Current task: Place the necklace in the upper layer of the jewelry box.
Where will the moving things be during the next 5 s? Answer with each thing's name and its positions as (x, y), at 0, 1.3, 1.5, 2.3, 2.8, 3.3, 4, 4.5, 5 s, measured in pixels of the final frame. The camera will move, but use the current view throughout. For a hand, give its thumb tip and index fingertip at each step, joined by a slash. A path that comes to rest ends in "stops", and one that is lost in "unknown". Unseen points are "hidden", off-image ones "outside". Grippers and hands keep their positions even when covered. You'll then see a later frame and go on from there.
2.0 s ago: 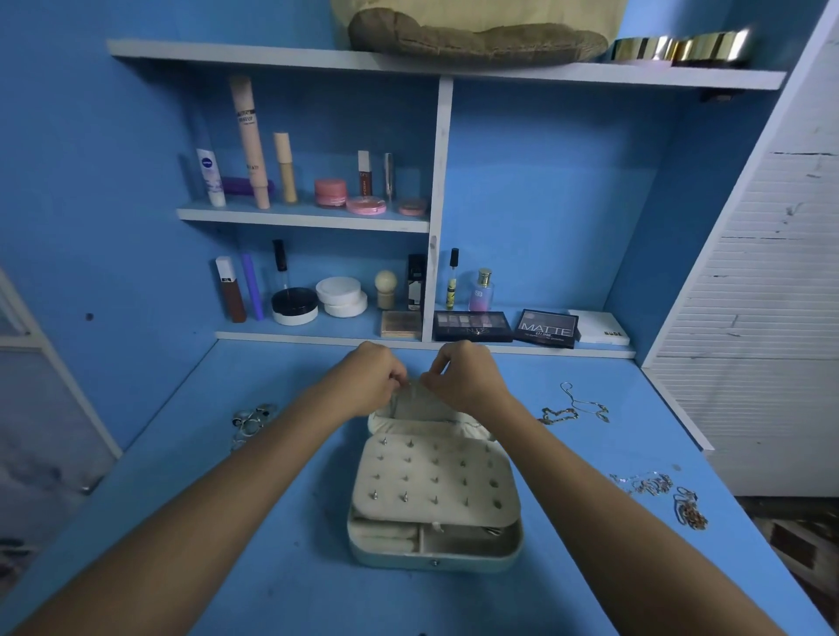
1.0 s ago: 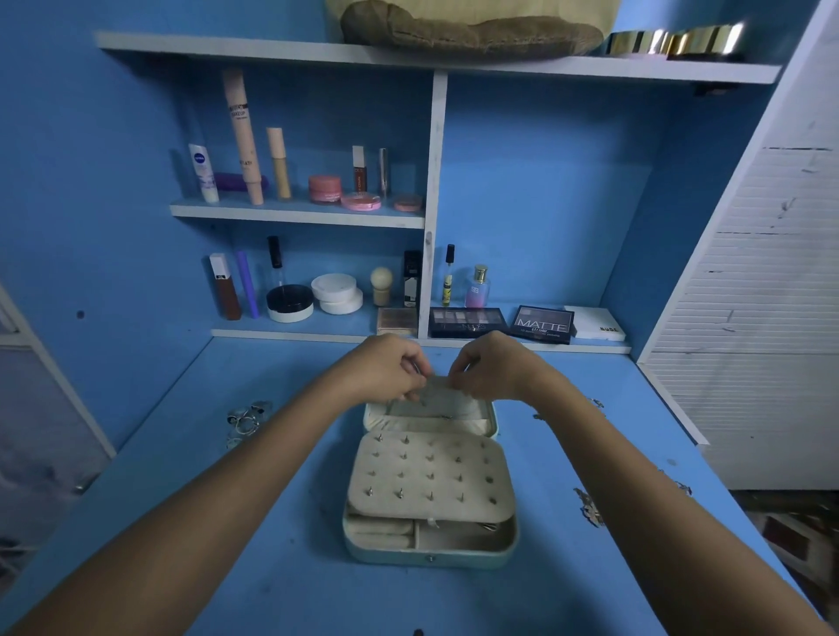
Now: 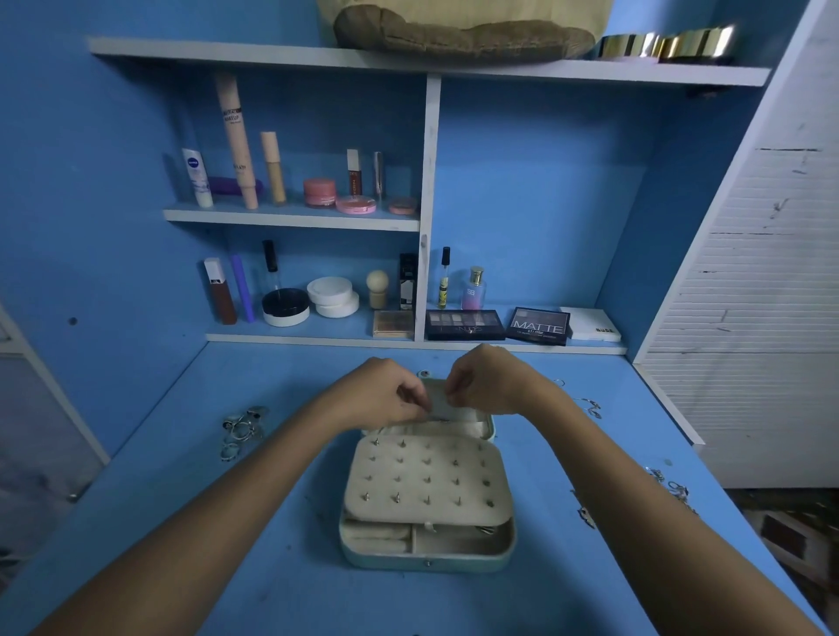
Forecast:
thin silver necklace: (433, 407) (411, 408) (414, 409) hidden hidden hidden (409, 405) stops
fine silver chain necklace: (654, 473) (654, 473) (654, 473) (654, 473) (654, 473) (654, 473) (654, 473) (640, 480) (635, 473)
left hand: (428, 414)/(430, 412) (411, 395)/(405, 402) (411, 403)/(407, 402) (415, 414)/(401, 428) (417, 421)/(413, 427) (467, 409)/(464, 414) (586, 459)/(585, 460) (602, 466)/(601, 464) (586, 441)/(589, 462)
right hand: (451, 399)/(446, 397) (443, 418)/(443, 417) (442, 422)/(441, 423) (445, 417)/(446, 420) (444, 419)/(448, 410) (490, 401)/(494, 403) (618, 451)/(618, 457) (622, 476)/(620, 480) (610, 468)/(609, 469)

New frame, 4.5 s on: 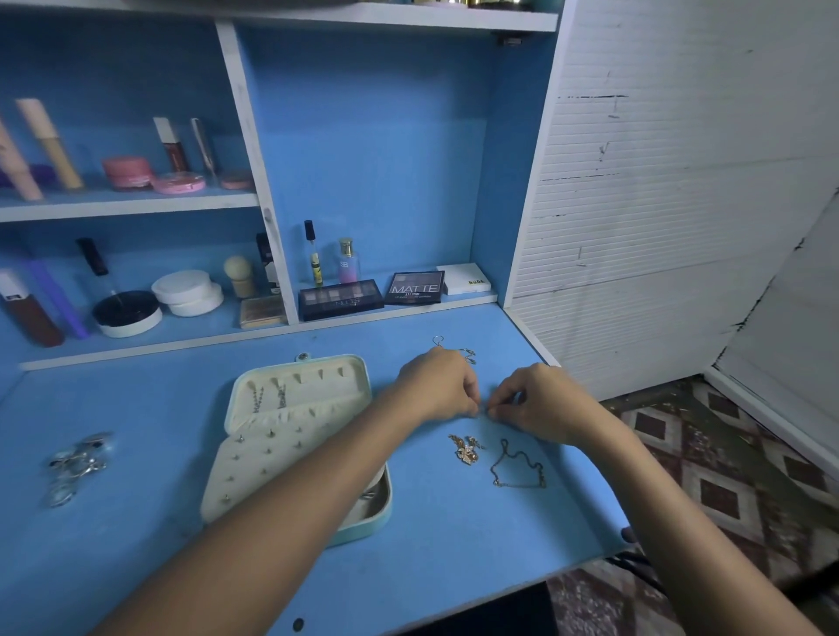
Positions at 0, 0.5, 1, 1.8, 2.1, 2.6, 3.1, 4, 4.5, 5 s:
fine silver chain necklace: (482, 412) (477, 407) (461, 382) (404, 342) (356, 326) (330, 353) (274, 375) (285, 383) (285, 378) (258, 385)
left hand: (476, 406)/(475, 404) (459, 387)/(464, 406) (453, 358)/(456, 370) (362, 298)/(381, 310) (330, 303)/(345, 309) (296, 324)/(308, 335) (272, 369)/(280, 366) (283, 369)/(299, 371) (304, 377)/(306, 354) (277, 383)/(282, 369)
right hand: (492, 411)/(489, 415) (480, 406)/(481, 407) (477, 380)/(473, 387) (418, 305)/(417, 314) (388, 292)/(390, 303) (330, 301)/(334, 315) (309, 344)/(317, 352) (325, 373)/(328, 371) (329, 358)/(321, 361) (309, 381)/(292, 375)

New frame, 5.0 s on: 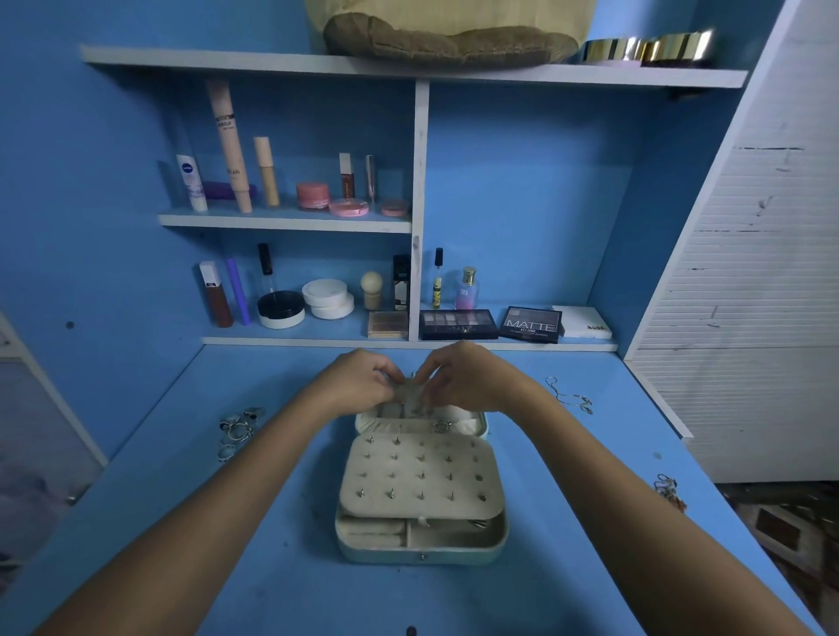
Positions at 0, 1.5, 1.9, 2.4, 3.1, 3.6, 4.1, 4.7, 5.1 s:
fine silver chain necklace: (412, 397) (446, 416) (439, 408) (426, 407) (440, 417) hidden hidden (421, 405) (421, 405)
left hand: (400, 395)/(406, 383) (438, 426)/(446, 419) (432, 403)/(433, 404) (421, 398)/(430, 392) (422, 406)/(422, 425) (432, 415)/(422, 421) (451, 406)/(452, 410) (546, 448)/(548, 449) (566, 482)/(575, 481)
right hand: (431, 399)/(419, 390) (469, 409)/(457, 414) (463, 412)/(457, 416) (462, 416)/(451, 422) (460, 411)/(455, 415) (456, 418)/(455, 422) (469, 404)/(469, 404) (573, 437)/(572, 444) (594, 488)/(595, 492)

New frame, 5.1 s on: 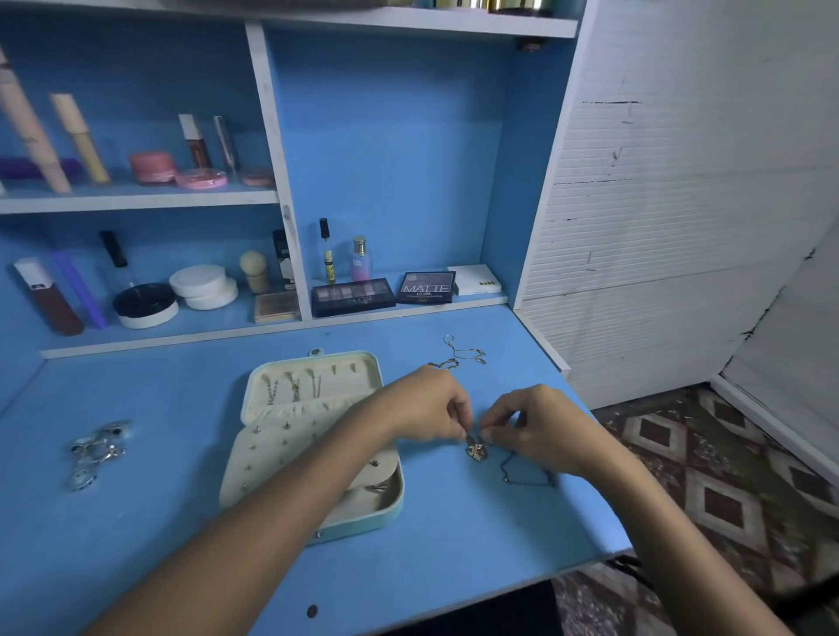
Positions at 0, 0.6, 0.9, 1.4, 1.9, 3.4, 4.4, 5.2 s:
gold pendant necklace: (476, 449) (475, 446) (474, 447) (471, 444) (459, 416) (342, 351) (339, 392) (346, 392)
left hand: (462, 431)/(469, 427) (452, 414)/(453, 425) (449, 419)/(451, 429) (454, 392)/(458, 406) (440, 365)/(441, 377) (312, 265)/(313, 259) (326, 340)/(329, 343) (298, 355)/(330, 359)
right hand: (484, 430)/(484, 434) (483, 438)/(478, 443) (475, 439)/(476, 443) (464, 429)/(462, 434) (456, 391)/(456, 402) (369, 330)/(368, 337) (358, 336)/(354, 343) (349, 348)/(353, 352)

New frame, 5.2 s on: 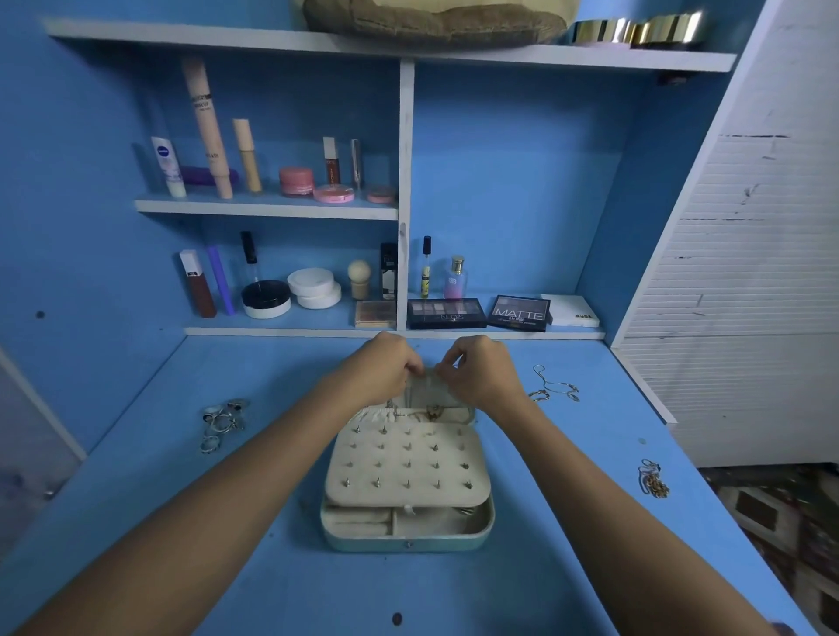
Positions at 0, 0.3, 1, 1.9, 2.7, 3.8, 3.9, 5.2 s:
left hand: (394, 364)/(422, 372) (387, 366)/(419, 377) (429, 369)/(439, 366) (408, 387)/(416, 382) (434, 386)/(438, 389) (417, 390)/(434, 407) (418, 389)/(432, 410) (486, 371)/(486, 375)
right hand: (441, 364)/(446, 369) (446, 375)/(446, 379) (454, 378)/(457, 382) (440, 389)/(432, 383) (467, 399)/(448, 405) (469, 400)/(453, 408) (466, 401)/(454, 409) (520, 361)/(515, 366)

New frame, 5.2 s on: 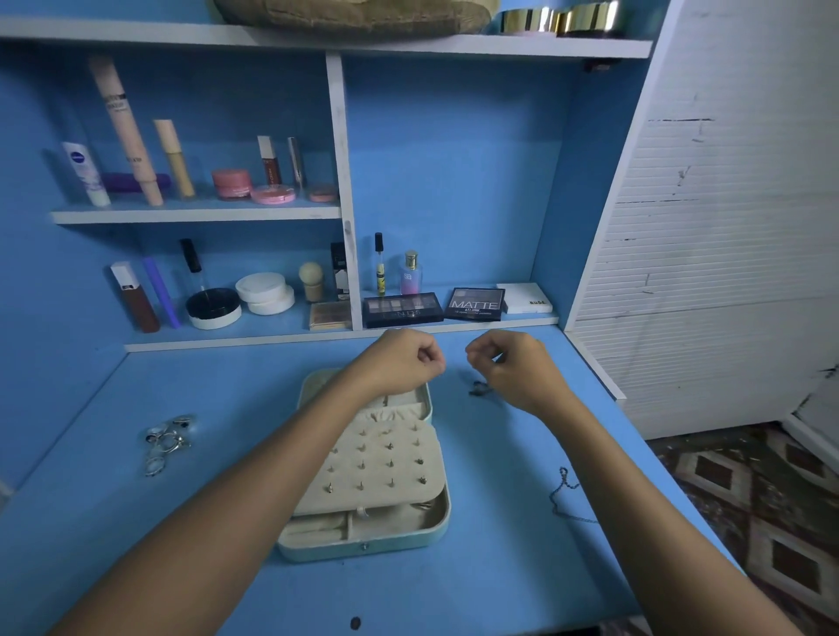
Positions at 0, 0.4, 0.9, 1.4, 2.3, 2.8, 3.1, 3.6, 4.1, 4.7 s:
thick dark metal chain: (478, 388) (478, 388) (481, 389) (481, 385) (456, 380) (428, 375) (411, 388) (417, 393) (408, 396) (406, 392)
left hand: (441, 364)/(442, 368) (469, 371)/(471, 376) (467, 382)/(467, 381) (456, 367)/(463, 377) (440, 356)/(447, 359) (414, 332)/(418, 334) (397, 338)/(404, 337) (385, 369)/(393, 371) (380, 371)/(397, 380) (394, 370)/(406, 366)
right hand: (474, 352)/(469, 356) (500, 371)/(491, 375) (502, 382)/(496, 389) (498, 383)/(483, 385) (474, 362)/(472, 370) (443, 332)/(442, 341) (425, 330)/(426, 342) (423, 359)/(423, 368) (417, 369)/(417, 372) (410, 376)/(430, 386)

